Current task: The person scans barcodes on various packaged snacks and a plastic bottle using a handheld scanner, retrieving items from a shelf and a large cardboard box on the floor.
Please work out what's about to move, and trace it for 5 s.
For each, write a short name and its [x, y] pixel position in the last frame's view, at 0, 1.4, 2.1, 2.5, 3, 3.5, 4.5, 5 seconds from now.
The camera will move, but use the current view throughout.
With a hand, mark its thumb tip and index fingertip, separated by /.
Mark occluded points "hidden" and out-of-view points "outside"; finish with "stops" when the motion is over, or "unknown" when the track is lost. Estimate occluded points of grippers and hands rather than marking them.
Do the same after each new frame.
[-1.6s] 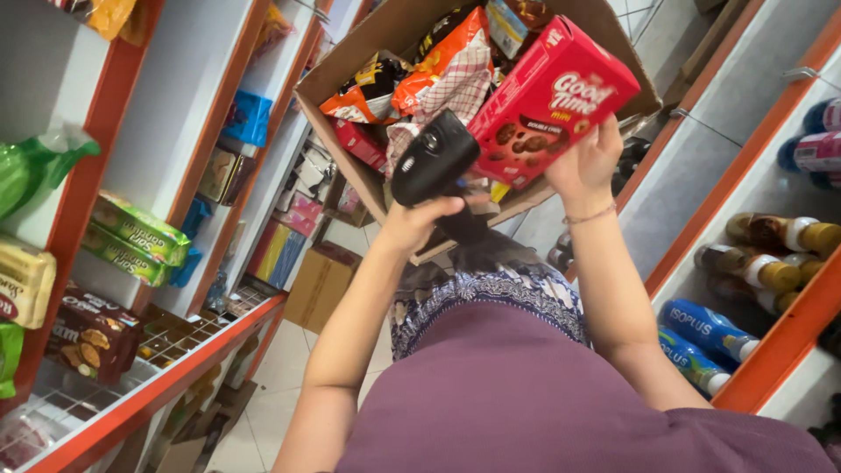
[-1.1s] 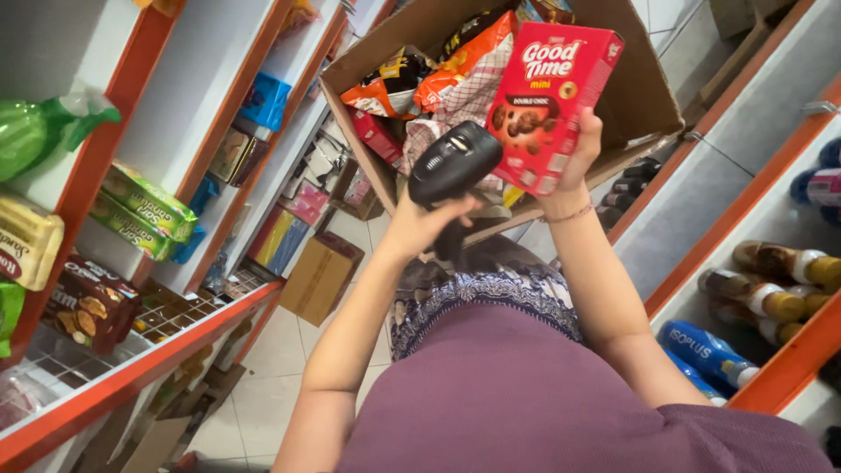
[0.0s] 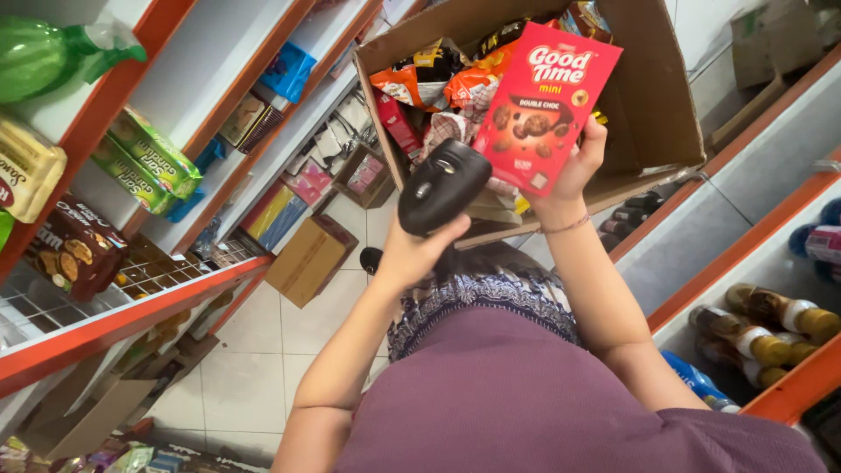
black handheld barcode scanner: [443, 188] outside hidden hidden hidden hidden outside [113, 301]
red Good Time cookie box: [545, 109] outside hidden hidden hidden hidden hidden hidden
left hand: [469, 222]/[451, 181] outside unknown
right hand: [593, 117]/[554, 90] outside unknown

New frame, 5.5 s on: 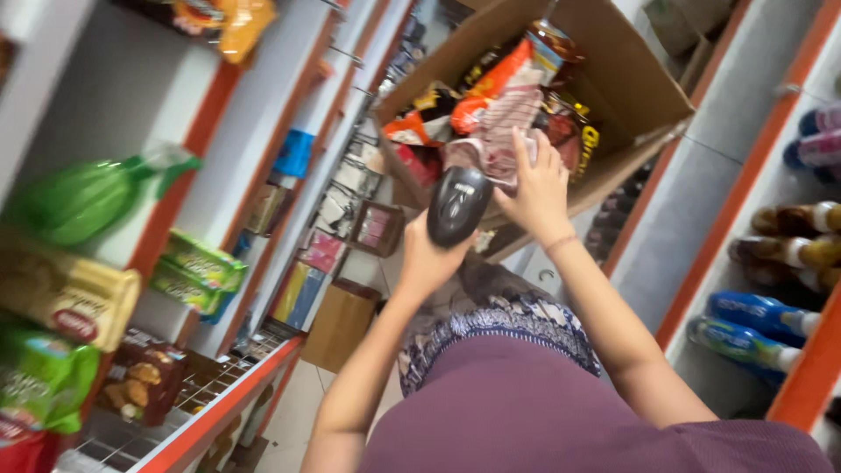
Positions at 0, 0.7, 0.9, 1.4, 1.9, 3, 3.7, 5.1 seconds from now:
black handheld barcode scanner: [459, 205] [488, 92] [448, 83] [459, 123] [481, 124] [470, 151] [514, 191] [312, 385]
black Chitato chip bag: [568, 131] [568, 131] [568, 131] [557, 120] [563, 106] [510, 132] [507, 83] [417, 213]
red and white checkered cloth: [502, 131] [520, 99] [496, 100] [488, 96] [549, 152] stops
left hand: [475, 231]/[460, 210] [503, 120]/[497, 111] [469, 106]/[438, 95] [476, 144]/[451, 131] [499, 142]/[493, 128] [486, 190]/[467, 128] [526, 214]/[512, 196] [360, 423]/[343, 355]
right hand: [498, 191]/[518, 130] [522, 124]/[515, 100] [535, 114]/[539, 57] [537, 106]/[545, 90] [610, 67]/[610, 79] [549, 116]/[521, 111] [519, 86]/[525, 65] [419, 228]/[400, 165]

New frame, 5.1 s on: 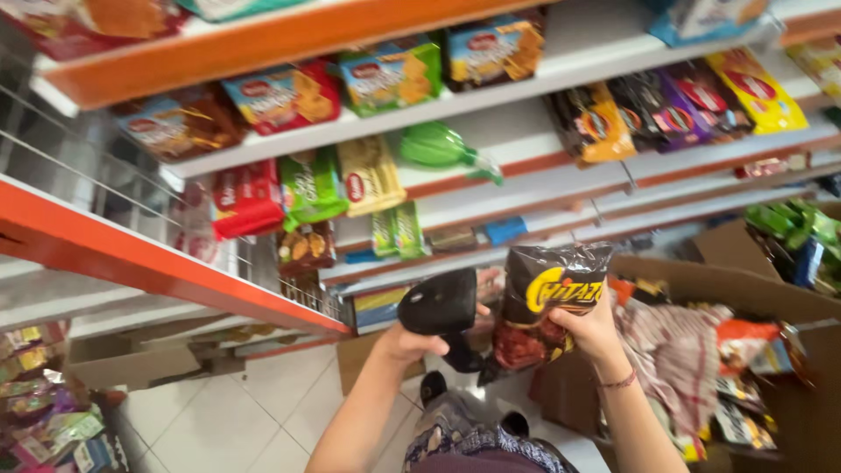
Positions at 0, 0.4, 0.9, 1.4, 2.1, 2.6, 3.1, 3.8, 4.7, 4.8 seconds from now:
black handheld barcode scanner: [440, 305] [359, 292] [218, 277] [342, 143] outside outside outside outside [545, 259] [565, 265]
black Chitato chip bag: [545, 305] [410, 280] [376, 224] outside outside outside outside outside hidden hidden
left hand: [439, 354]/[471, 309] [366, 335]/[376, 282] [252, 305]/[241, 217] [346, 195]/[361, 102] outside outside outside outside [536, 286]/[542, 276] [557, 292]/[564, 286]
right hand: [548, 310]/[570, 267] [396, 306]/[426, 217] [377, 264]/[399, 208] [509, 99]/outside outside outside outside outside [649, 321]/[680, 304] [652, 347]/[680, 334]

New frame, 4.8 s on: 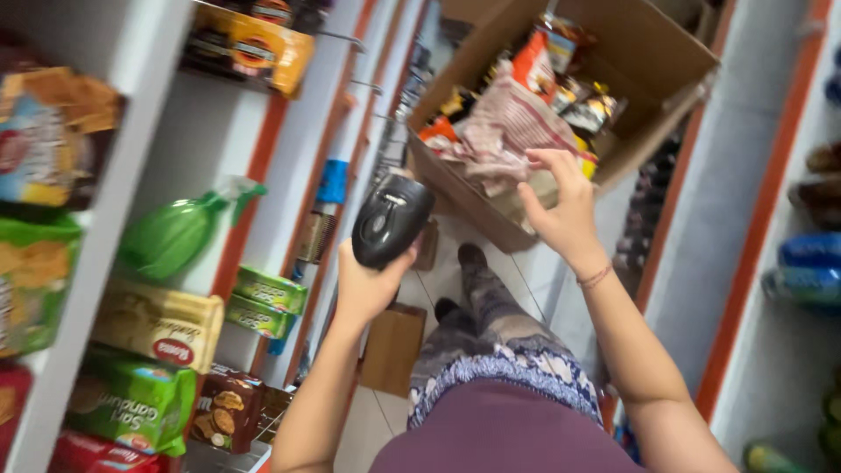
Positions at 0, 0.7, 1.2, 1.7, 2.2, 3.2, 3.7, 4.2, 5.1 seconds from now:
black handheld barcode scanner: [390, 221] [508, 50] [504, 69] [512, 72] [529, 69] [515, 49] [560, 74] [554, 78] [399, 164]
orange and black Piattos chip bag: [534, 66] [534, 66] [534, 66] [533, 56] [554, 38] outside outside outside [515, 127]
left hand: [412, 252]/[412, 236] [517, 78]/[513, 66] [507, 91]/[504, 85] [516, 96]/[505, 75] [526, 104]/[489, 45] [536, 92]/[524, 63] [568, 105]/[566, 91] [574, 110]/[557, 78] [422, 202]/[429, 139]
right hand: [524, 187]/[529, 154] [585, 101]/[588, 81] [536, 76]/[536, 72] [543, 70]/[538, 65] [558, 56]/[569, 12] [651, 16]/outside [659, 22]/outside [648, 33]/outside [544, 145]/[515, 105]

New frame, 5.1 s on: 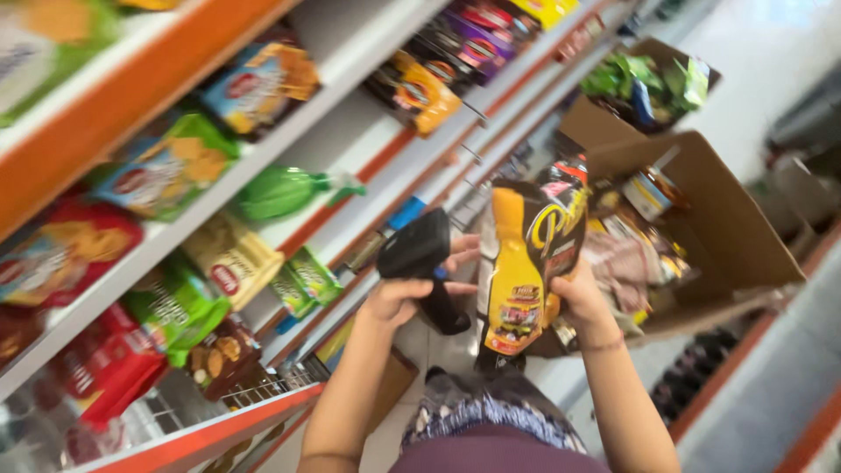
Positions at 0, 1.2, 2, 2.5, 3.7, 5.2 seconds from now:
black handheld barcode scanner: [418, 252] [254, 301] outside outside outside [457, 251]
orange and black Piattos chip bag: [530, 263] [353, 21] hidden outside outside hidden
left hand: [423, 291]/[451, 243] [292, 349]/[275, 284] unknown
right hand: [548, 289]/[536, 245] [409, 145]/[394, 88] unknown

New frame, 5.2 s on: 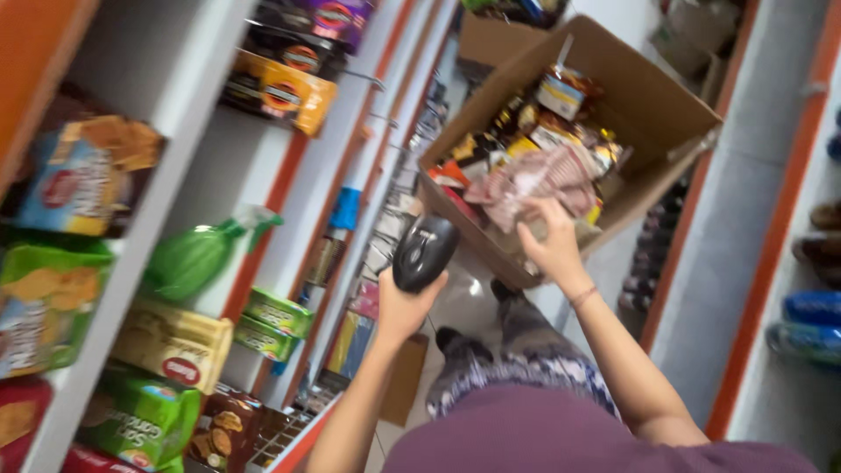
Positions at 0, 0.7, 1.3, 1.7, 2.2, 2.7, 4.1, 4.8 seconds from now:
black handheld barcode scanner: [424, 254] [512, 110] [490, 144] [493, 147] [491, 142] [476, 140] [511, 180] [476, 217]
black Chitato chip bag: [506, 125] [506, 125] [506, 125] [507, 89] [547, 67] [534, 80] [491, 73] [460, 155]
red and white checkered cloth: [532, 184] [516, 142] [463, 154] [466, 168] [471, 173] hidden [468, 154] hidden
left hand: [444, 275]/[437, 261] [531, 128]/[524, 116] [501, 160]/[486, 157] [506, 163]/[490, 157] [509, 159]/[487, 148] [494, 164]/[492, 131] [525, 199]/[508, 182] [514, 230]/[450, 194]
right hand: [521, 226]/[524, 201] [517, 149]/[521, 141] [550, 121]/[550, 88] [523, 80]/[514, 74] [568, 86]/[562, 80] [609, 47]/[604, 49] [504, 83]/[497, 64] [504, 210]/[490, 165]

